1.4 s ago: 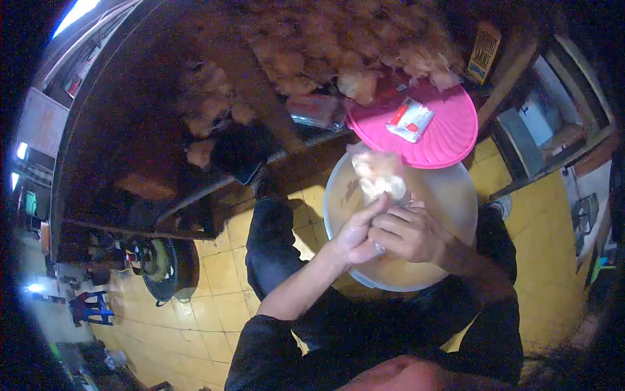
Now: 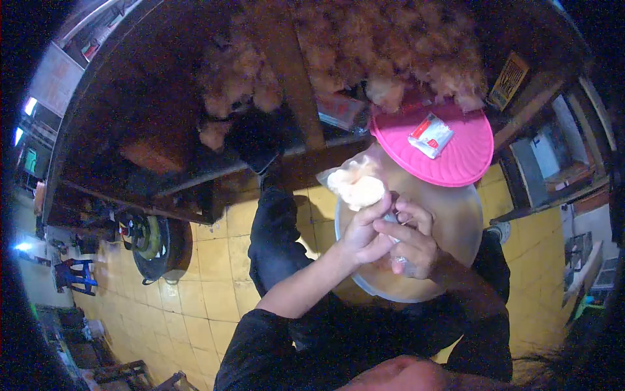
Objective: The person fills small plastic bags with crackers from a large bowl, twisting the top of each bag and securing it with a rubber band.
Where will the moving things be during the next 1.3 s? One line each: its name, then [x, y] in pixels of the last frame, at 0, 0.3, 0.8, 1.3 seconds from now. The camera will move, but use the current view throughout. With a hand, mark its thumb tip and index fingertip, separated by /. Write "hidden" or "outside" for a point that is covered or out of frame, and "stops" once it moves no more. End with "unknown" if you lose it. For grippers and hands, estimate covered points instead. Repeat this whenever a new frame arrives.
small clear plastic bag of crackers: [357, 186] [373, 183] [360, 177] [412, 189]
left hand: [373, 188]/[396, 200] [383, 194]/[402, 203] [394, 187]/[397, 202] [398, 213]/[389, 228]
right hand: [385, 271]/[381, 245] [384, 252]/[394, 241] [438, 182]/[429, 203] [409, 225]/[406, 216]

